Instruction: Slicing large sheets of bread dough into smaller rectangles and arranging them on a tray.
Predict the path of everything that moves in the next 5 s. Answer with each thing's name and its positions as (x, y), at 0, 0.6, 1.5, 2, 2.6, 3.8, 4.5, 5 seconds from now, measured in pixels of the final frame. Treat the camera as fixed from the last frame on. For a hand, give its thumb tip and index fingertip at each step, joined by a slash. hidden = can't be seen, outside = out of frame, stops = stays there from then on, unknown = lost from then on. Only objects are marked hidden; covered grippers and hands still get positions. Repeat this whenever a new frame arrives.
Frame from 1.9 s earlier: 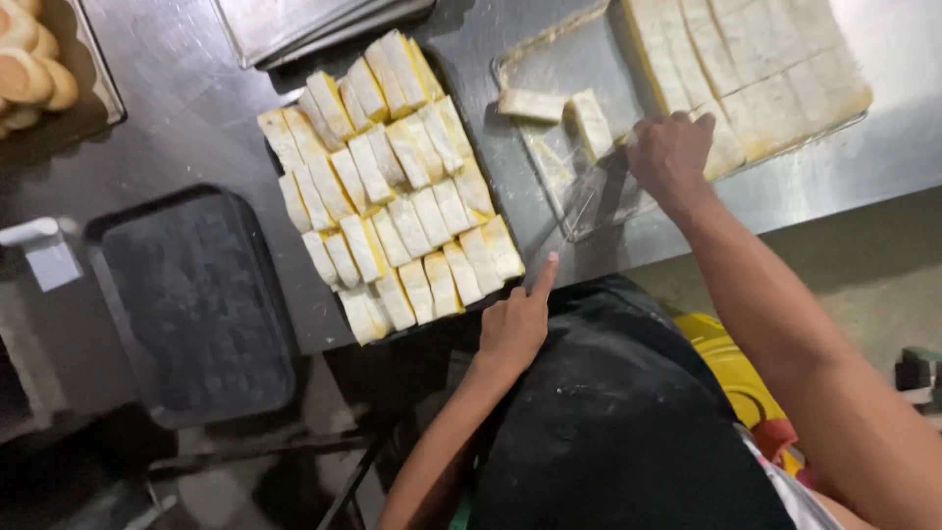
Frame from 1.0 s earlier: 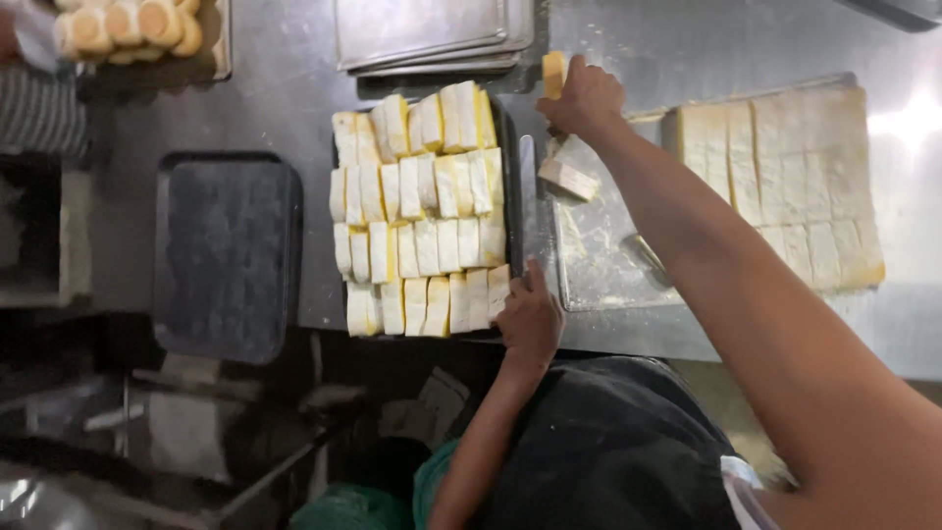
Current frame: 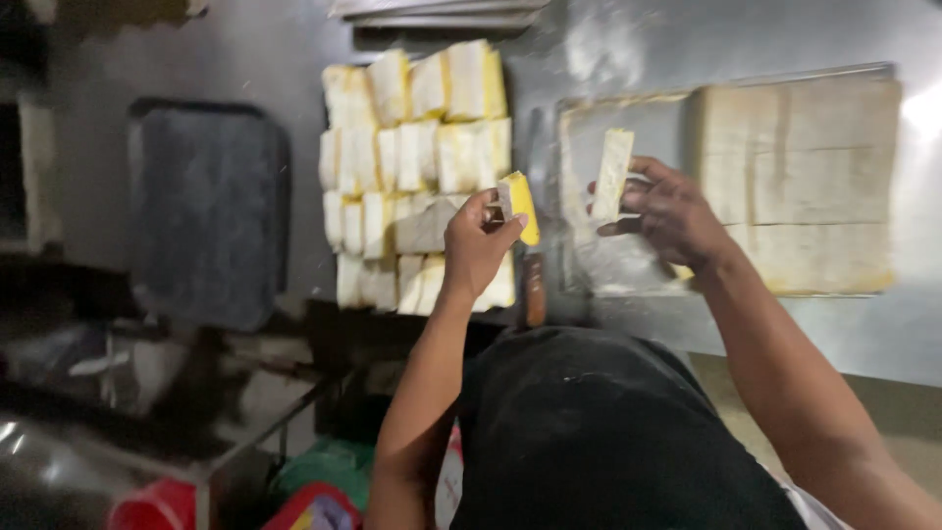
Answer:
short dough rectangle: (612, 174) (418, 232) (415, 218) stops
short dough rectangle: (518, 206) (387, 227) (393, 221) stops
short dough rectangle: (680, 269) (680, 269) (614, 230) (435, 209) (436, 217) stops
dough strip piece: (715, 118) (715, 118) (715, 118) (715, 118) (715, 118) (689, 149) (635, 153) (634, 134)
dough strip piece: (718, 184) (718, 184) (718, 184) (718, 184) (718, 184) (704, 216) (669, 207) (667, 191)
long dough strip: hidden (691, 167) (691, 167) (691, 167) (691, 167) (726, 180) (722, 171) (717, 145)
long dough strip: hidden (667, 175) (667, 175) (667, 175) hidden (766, 180) (763, 181) (759, 145)
left hand: (525, 220)/(510, 194) (386, 249)/(357, 228) (383, 269)/(369, 211) (382, 266)/(375, 215) (455, 265)/(436, 228) (673, 157)/(695, 105) (636, 153)/(643, 144) (672, 211)/(682, 198)
right hand: (627, 198)/(610, 169) (404, 253)/(426, 226) (604, 250)/(629, 209) (410, 224)/(430, 200) (696, 106)/(727, 81) (716, 141)/(710, 105) (723, 138)/(724, 98) (766, 249)/(773, 218)

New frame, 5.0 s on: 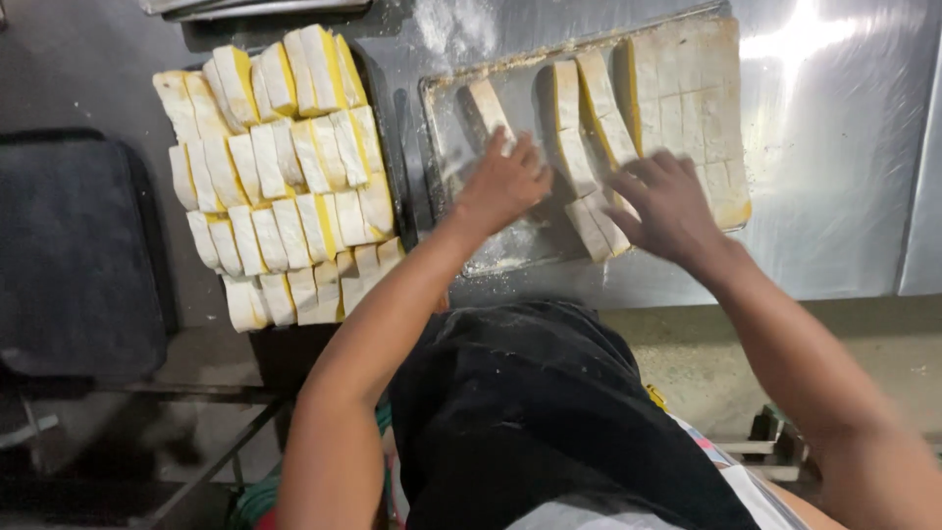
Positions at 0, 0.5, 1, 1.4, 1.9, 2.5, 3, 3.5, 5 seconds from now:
short dough rectangle: (590, 231) (578, 241) (522, 259) (352, 230) (325, 219) stops
dough strip piece: (489, 107) (489, 107) (489, 107) (489, 107) (489, 107) (465, 163) (490, 181) (473, 186) (206, 249)
dough strip piece: (515, 155) (515, 155) (515, 155) (515, 155) (493, 179) (495, 177) (499, 207) (495, 206) (344, 219)
left hand: (528, 186)/(536, 172) (573, 255)/(585, 206) (518, 283)/(523, 228) (349, 269)/(337, 213) (418, 190)/(435, 149) (431, 178)/(442, 167) (466, 183)/(470, 182) (454, 183)/(459, 187) (199, 280)/(168, 252)
right hand: (608, 212)/(609, 182) (613, 263)/(606, 243) (602, 257)/(595, 229) (549, 236)/(551, 215) (507, 197)/(509, 181) (499, 196)/(508, 172) (514, 223)/(499, 198) (503, 213)/(492, 202) (332, 236)/(350, 203)

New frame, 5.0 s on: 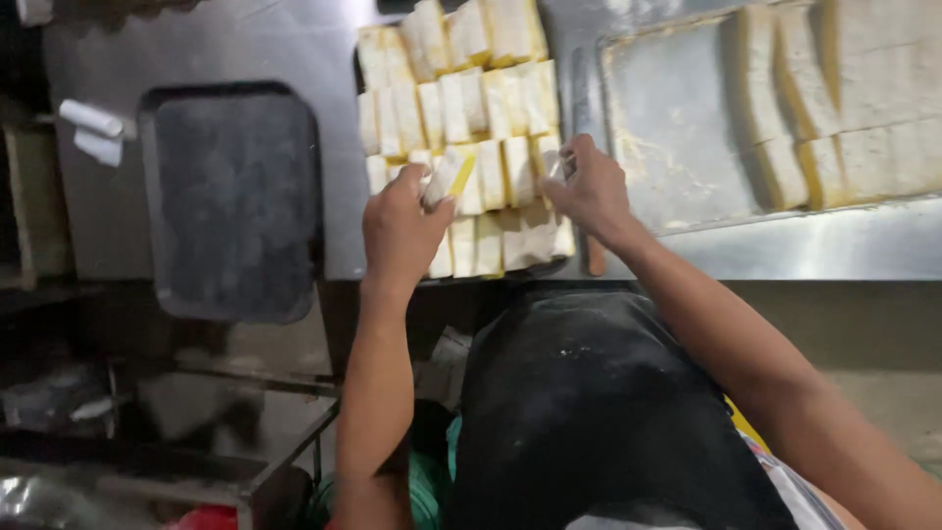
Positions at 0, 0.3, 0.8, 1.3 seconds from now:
dough strip piece: (447, 177) (352, 250) (383, 231) hidden
dough strip piece: (561, 168) (554, 168) (620, 194) (711, 177)
left hand: (453, 201)/(428, 171) (390, 262)/(366, 249) (409, 247)/(388, 246) (493, 169)/(477, 139)
right hand: (545, 184)/(568, 152) (536, 176)/(557, 157) (599, 188)/(624, 165) (692, 171)/(727, 144)

